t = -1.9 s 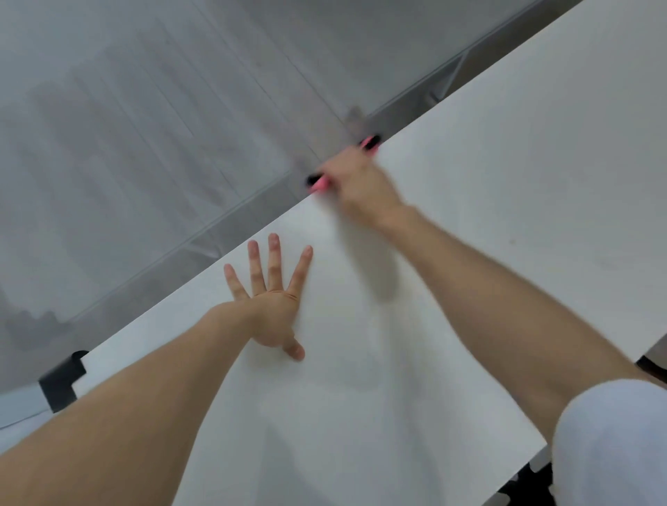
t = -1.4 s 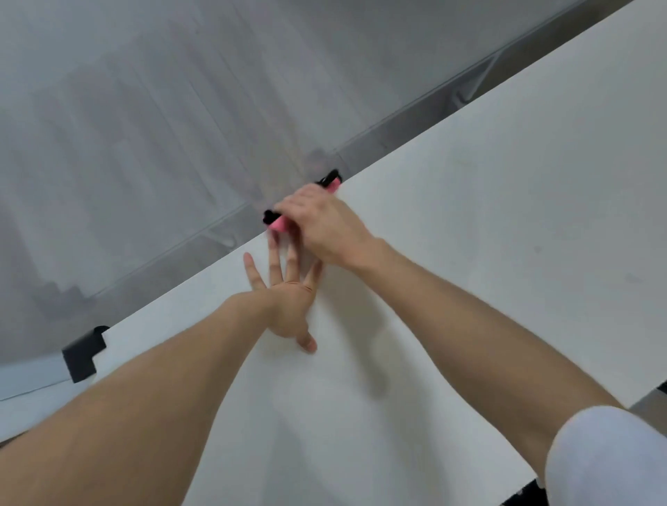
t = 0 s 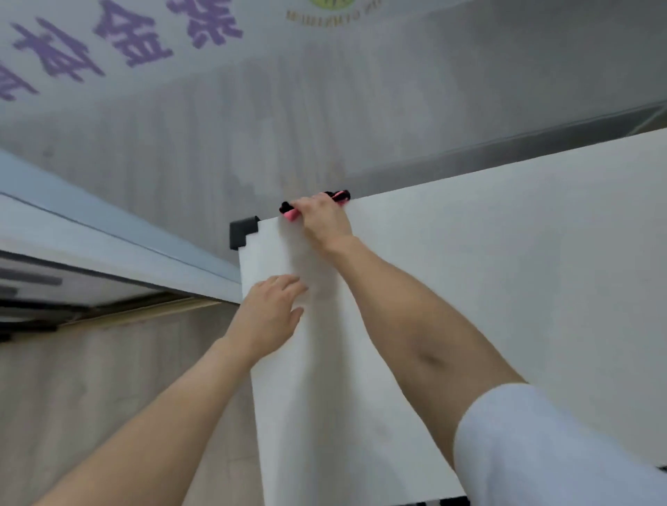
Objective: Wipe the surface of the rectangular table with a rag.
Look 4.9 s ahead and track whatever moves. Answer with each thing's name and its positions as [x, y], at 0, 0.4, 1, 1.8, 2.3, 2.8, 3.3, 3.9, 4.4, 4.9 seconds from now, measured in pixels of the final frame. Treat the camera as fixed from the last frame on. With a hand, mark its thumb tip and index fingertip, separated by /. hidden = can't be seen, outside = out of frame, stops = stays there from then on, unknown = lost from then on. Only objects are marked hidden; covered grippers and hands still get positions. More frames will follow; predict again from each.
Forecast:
pink rag with black trim: [315, 204] [332, 348] outside outside outside outside outside outside outside outside
left hand: [301, 306]/[304, 284] [288, 400]/[283, 370] outside outside outside outside outside outside outside outside
right hand: [305, 215]/[296, 221] [337, 343]/[326, 334] outside outside outside outside outside outside outside outside

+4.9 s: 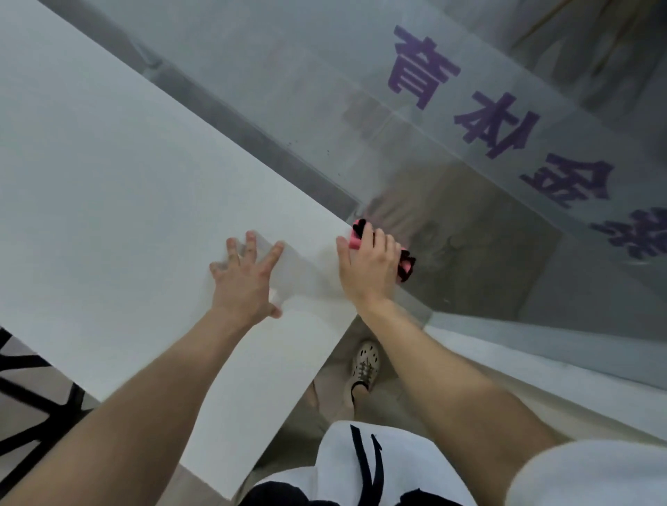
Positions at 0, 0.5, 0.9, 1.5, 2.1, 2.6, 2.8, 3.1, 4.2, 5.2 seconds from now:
pink rag with black trim: [379, 248] [349, 225] [353, 228] [316, 201] [343, 220] [305, 196] [342, 219] [238, 147] [169, 95] [88, 40]
left hand: [283, 311]/[279, 235] [284, 310]/[280, 235] [284, 310]/[282, 235] [284, 311]/[282, 233] [284, 310]/[280, 234] [237, 259]/[228, 199] [212, 246]/[193, 168] [215, 245]/[196, 168] [156, 199]/[103, 132] [111, 169]/[63, 95]
right hand: [348, 237]/[369, 228] [336, 221]/[341, 206] [344, 229]/[345, 206] [315, 211]/[311, 185] [349, 234]/[345, 205] [319, 206]/[314, 184] [346, 232]/[345, 210] [246, 158]/[243, 137] [160, 93]/[168, 87] [96, 46]/[95, 34]

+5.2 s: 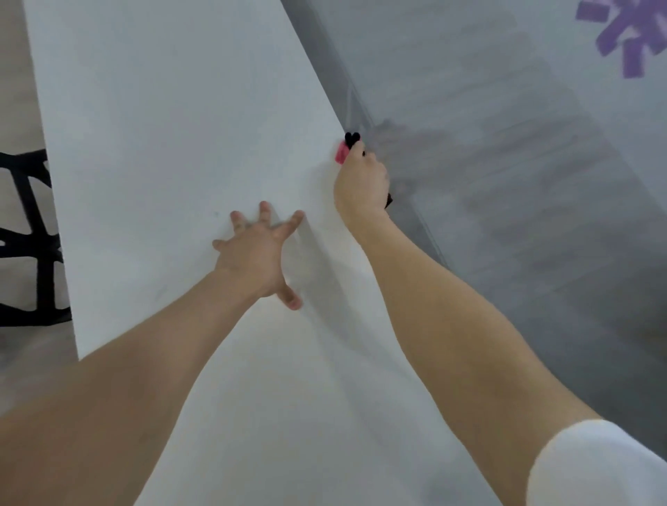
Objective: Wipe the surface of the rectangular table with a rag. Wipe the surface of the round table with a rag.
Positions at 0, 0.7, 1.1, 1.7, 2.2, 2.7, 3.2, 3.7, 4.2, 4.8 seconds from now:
pink rag with black trim: [355, 158] [386, 215] [343, 134] [354, 153] [445, 341] outside outside outside outside outside
left hand: [303, 310]/[303, 207] [301, 306]/[301, 204] [301, 307]/[303, 206] [302, 305]/[305, 204] [321, 347]/[341, 307] outside/[392, 409] outside outside outside outside
right hand: [361, 169]/[364, 152] [395, 243]/[401, 200] [356, 154]/[358, 122] [365, 177]/[369, 140] [448, 369]/[461, 325] outside outside outside outside outside

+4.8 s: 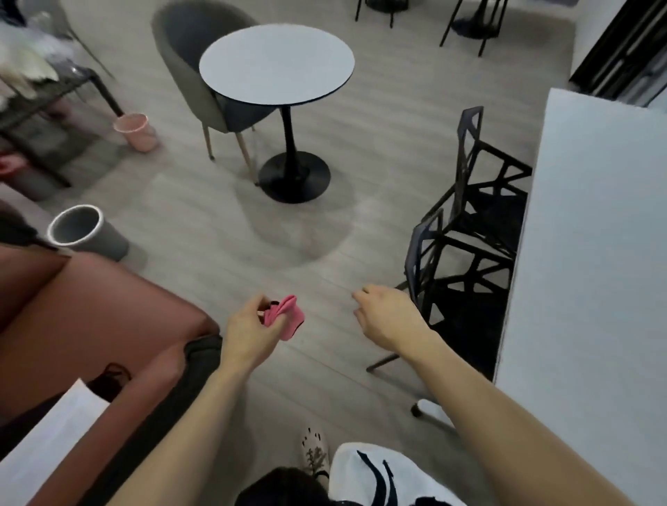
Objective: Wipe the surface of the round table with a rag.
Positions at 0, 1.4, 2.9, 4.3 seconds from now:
pink rag with black trim: [283, 317] [164, 51] [229, 77] [261, 66]
left hand: [291, 308]/[278, 317] [167, 49]/[167, 45] [193, 57]/[206, 52] [206, 64]/[222, 47]
right hand: [356, 305]/[360, 303] [168, 49]/[173, 51] [226, 63]/[241, 67] [251, 60]/[271, 57]

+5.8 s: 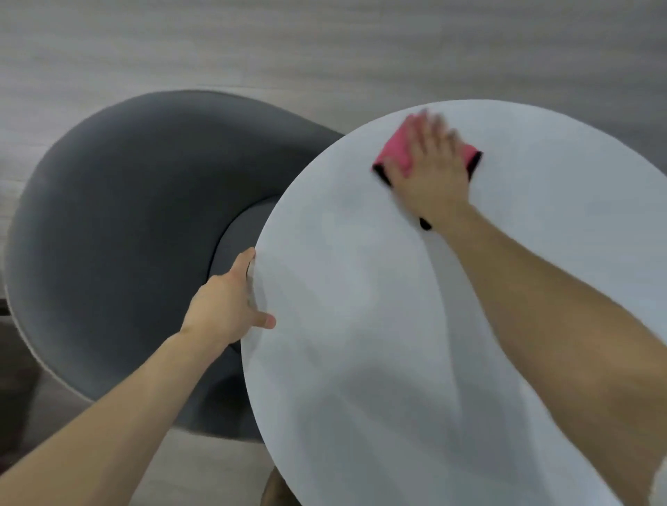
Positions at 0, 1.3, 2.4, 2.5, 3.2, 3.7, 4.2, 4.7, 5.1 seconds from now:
pink rag with black trim: [427, 163] [271, 305] [343, 467] outside [648, 494] [647, 457] [621, 469] [621, 491] [648, 365]
left hand: [272, 325]/[251, 250] [210, 342]/[212, 303] [298, 414]/[324, 395] [322, 429]/[336, 404] outside/[372, 436] outside/[377, 456] outside/[460, 496] outside/[460, 494] outside/[466, 496]
right hand: [390, 154]/[418, 117] [234, 307]/[256, 262] [304, 465]/[325, 424] outside/[401, 465] [603, 472]/[645, 433] [606, 475]/[607, 405] outside/[564, 452] outside/[566, 480] [610, 381]/[626, 318]

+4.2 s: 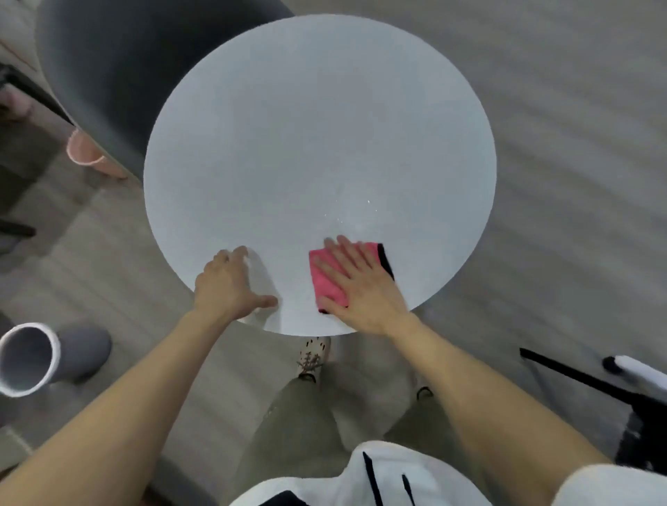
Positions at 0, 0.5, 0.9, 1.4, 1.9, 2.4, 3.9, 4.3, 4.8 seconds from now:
pink rag with black trim: [349, 275] [342, 288] [403, 225] [314, 263] [290, 239] [303, 205] [323, 167] [420, 155] [424, 140]
left hand: [283, 304]/[244, 252] [298, 313]/[247, 256] [297, 308]/[247, 253] [243, 276]/[234, 207] [237, 268]/[235, 208] [236, 199]/[249, 145] [228, 158]/[247, 102] [226, 162]/[247, 106] [228, 159]/[247, 100]
right hand: [319, 295]/[320, 253] [313, 312]/[311, 266] [372, 223]/[404, 190] [285, 255]/[323, 227] [258, 236]/[288, 207] [274, 201]/[303, 174] [297, 157]/[337, 142] [392, 139]/[437, 133] [392, 132]/[434, 121]

